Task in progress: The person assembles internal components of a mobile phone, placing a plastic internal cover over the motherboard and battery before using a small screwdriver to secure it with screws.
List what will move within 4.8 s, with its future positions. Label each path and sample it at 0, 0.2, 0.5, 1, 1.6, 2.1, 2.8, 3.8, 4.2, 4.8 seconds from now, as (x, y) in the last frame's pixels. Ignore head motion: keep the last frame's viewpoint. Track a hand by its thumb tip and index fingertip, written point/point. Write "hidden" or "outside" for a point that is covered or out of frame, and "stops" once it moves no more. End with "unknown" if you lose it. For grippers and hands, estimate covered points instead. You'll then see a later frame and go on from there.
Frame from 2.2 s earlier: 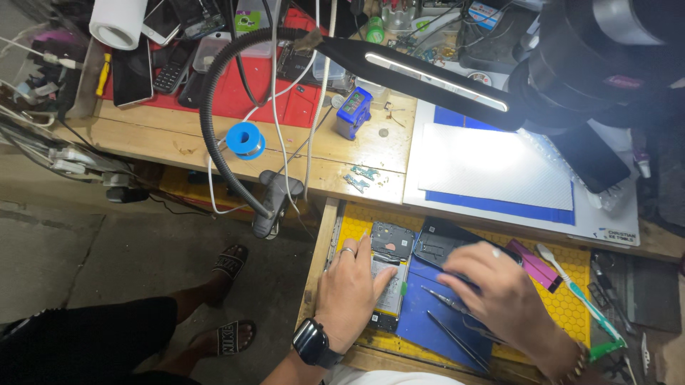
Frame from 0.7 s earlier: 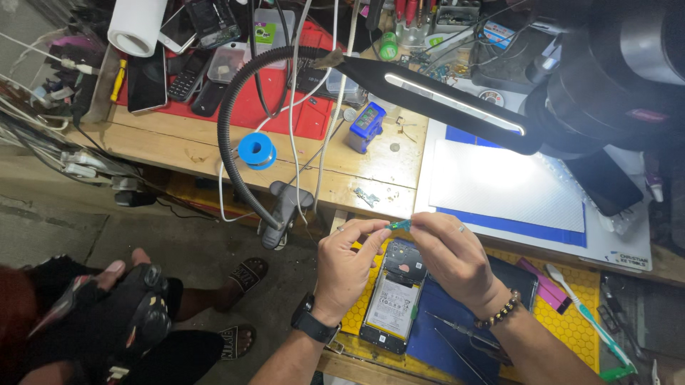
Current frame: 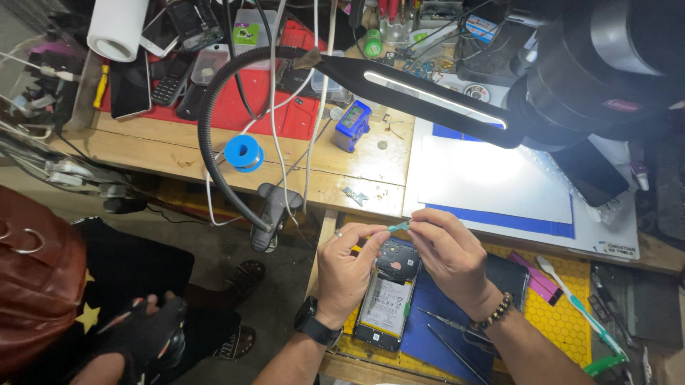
small teal-green circuit board: (398, 227) (394, 233) (390, 233) (388, 234) (384, 232) (380, 232) (368, 226) stops
left hand: (386, 235)/(386, 230) (381, 234)/(383, 236) (372, 230)/(376, 235) (371, 231)/(378, 227) (382, 240)/(380, 225) (379, 239)/(376, 226) (367, 232)/(367, 220) stops
right hand: (410, 231)/(415, 223) (407, 236)/(410, 226) (409, 233)/(403, 226) (406, 232)/(400, 227) (405, 232)/(400, 226) (400, 233)/(396, 226) (384, 232)/(383, 224) (379, 234)/(375, 222) stops

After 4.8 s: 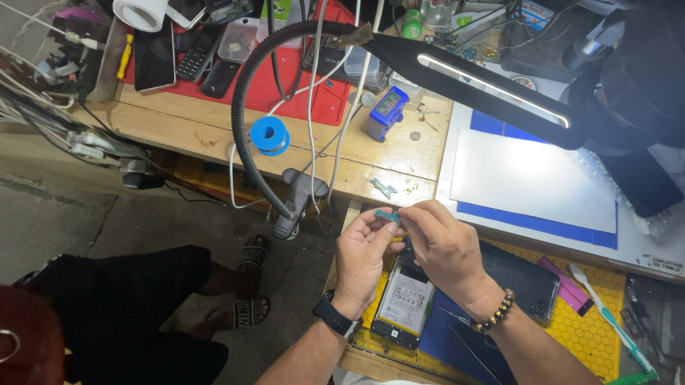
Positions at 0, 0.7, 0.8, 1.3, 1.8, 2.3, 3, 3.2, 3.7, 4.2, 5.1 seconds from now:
small teal-green circuit board: (389, 216) (390, 217) (392, 218) (392, 220) (391, 220) (391, 223) (393, 222) (406, 223) (396, 223) (399, 221) (382, 214)
left hand: (394, 225)/(393, 212) (396, 228)/(394, 204) (395, 229)/(395, 205) (391, 227)/(395, 206) (388, 222)/(394, 210) (387, 223)/(393, 213) (382, 222)/(389, 208) (397, 227)/(399, 219) (398, 224)/(402, 221) (398, 221)/(401, 216) (380, 215)/(385, 207)
right hand: (405, 222)/(404, 213) (402, 236)/(404, 224) (403, 235)/(406, 225) (405, 237)/(405, 226) (404, 239)/(408, 228) (403, 240)/(406, 229) (406, 232)/(409, 224) (418, 229)/(415, 218) (615, 180)/(664, 158) (608, 182)/(651, 156) (599, 186)/(645, 166)

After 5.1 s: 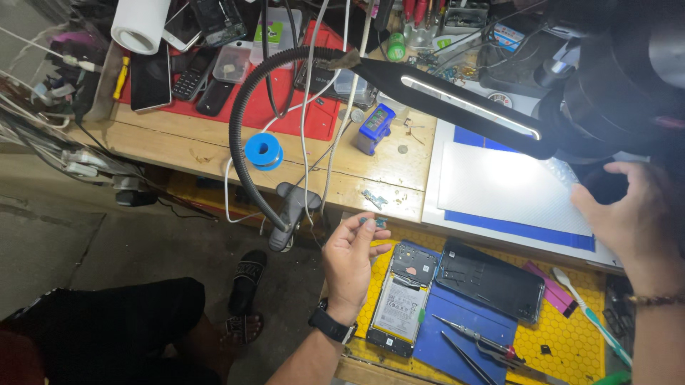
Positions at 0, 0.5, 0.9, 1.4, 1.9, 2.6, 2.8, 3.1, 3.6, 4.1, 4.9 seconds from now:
small teal-green circuit board: (372, 222) (358, 209) (399, 185) (477, 173) stops
small blue circuit board: (375, 199) (377, 197) (435, 191) (472, 191) (479, 191) stops
left hand: (371, 223)/(375, 216) (355, 209)/(355, 193) (397, 190)/(392, 166) (474, 182)/(476, 158) (480, 183)/(484, 157) stops
right hand: (577, 193)/(617, 174) (381, 206)/(390, 200) (449, 198)/(450, 193) (486, 189)/(486, 176) (497, 187)/(492, 172) stops

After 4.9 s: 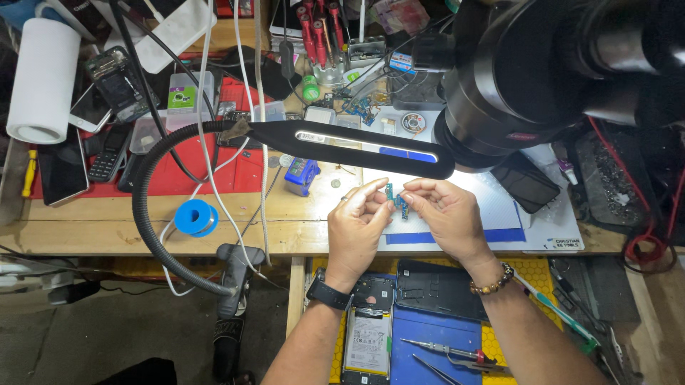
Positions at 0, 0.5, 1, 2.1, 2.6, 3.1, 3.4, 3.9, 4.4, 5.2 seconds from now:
small teal-green circuit board: (389, 194) (389, 193) (381, 197) (390, 244) (390, 250) (387, 253) stops
small blue circuit board: (402, 205) (407, 206) (400, 206) (387, 210) (387, 210) (387, 210) (387, 210) (389, 208) (397, 219) (394, 212)
left hand: (391, 203)/(387, 178) (391, 203)/(387, 177) (383, 205)/(376, 183) (374, 250)/(385, 239) (373, 248)/(383, 240) (374, 252)/(378, 241) (372, 250)/(376, 240) stops
right hand: (407, 198)/(405, 186) (409, 200)/(404, 191) (405, 203)/(399, 191) (405, 242)/(400, 240) (408, 245)/(402, 227) (406, 228)/(397, 217) (404, 222)/(397, 206) (391, 228)/(389, 199) (410, 220)/(396, 204) (417, 236)/(413, 228)

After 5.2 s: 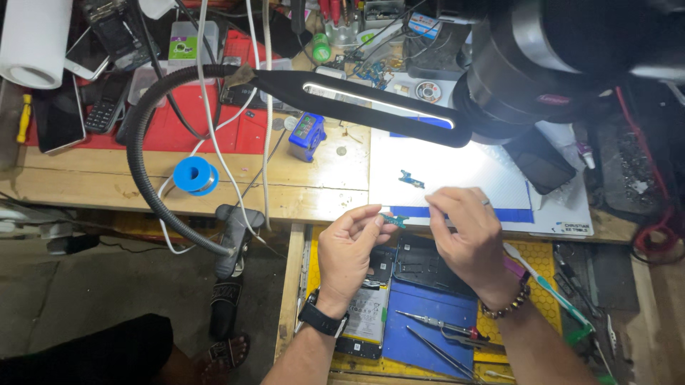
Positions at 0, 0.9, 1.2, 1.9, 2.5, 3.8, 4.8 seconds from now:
small teal-green circuit board: (394, 220) (397, 221) (399, 224) (390, 217) (264, 218) hidden hidden
left hand: (379, 220)/(383, 208) (381, 221)/(390, 211) (385, 223)/(389, 215) (390, 229)/(391, 221) (265, 236)/(262, 225) (78, 284)/(50, 275) (342, 311)/(337, 295)
right hand: (432, 207)/(429, 198) (413, 224)/(407, 214) (410, 226)/(405, 216) (407, 227)/(401, 221) (420, 237)/(416, 221) (457, 257)/(456, 240) (509, 170)/(541, 141)

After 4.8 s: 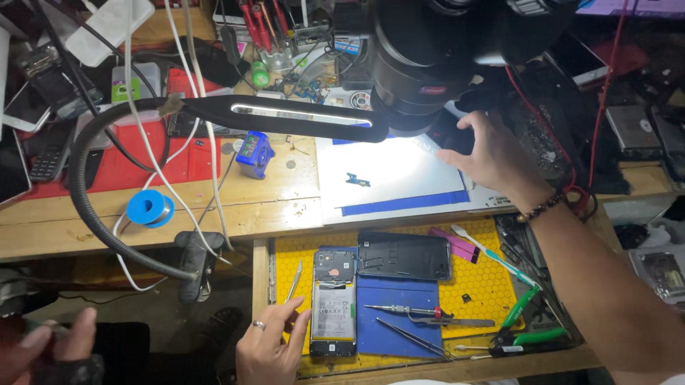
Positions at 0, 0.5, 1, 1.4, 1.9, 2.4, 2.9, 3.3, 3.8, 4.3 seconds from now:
left hand: (306, 313)/(299, 299) (294, 310)/(289, 297) (293, 307)/(287, 296) (291, 310)/(287, 299) (309, 208)/(310, 222) (347, 182)/(344, 211) (287, 315)/(288, 304) (303, 311)/(300, 309) (340, 299)/(301, 275) (343, 296)/(300, 264)
right hand: (442, 158)/(465, 128) (446, 158)/(462, 128) (445, 158)/(461, 126) (442, 158)/(460, 128) (446, 154)/(465, 125) (378, 204)/(374, 184) (410, 268)/(415, 265) (441, 330)/(444, 326) (408, 315)/(407, 306) (422, 315)/(421, 303)

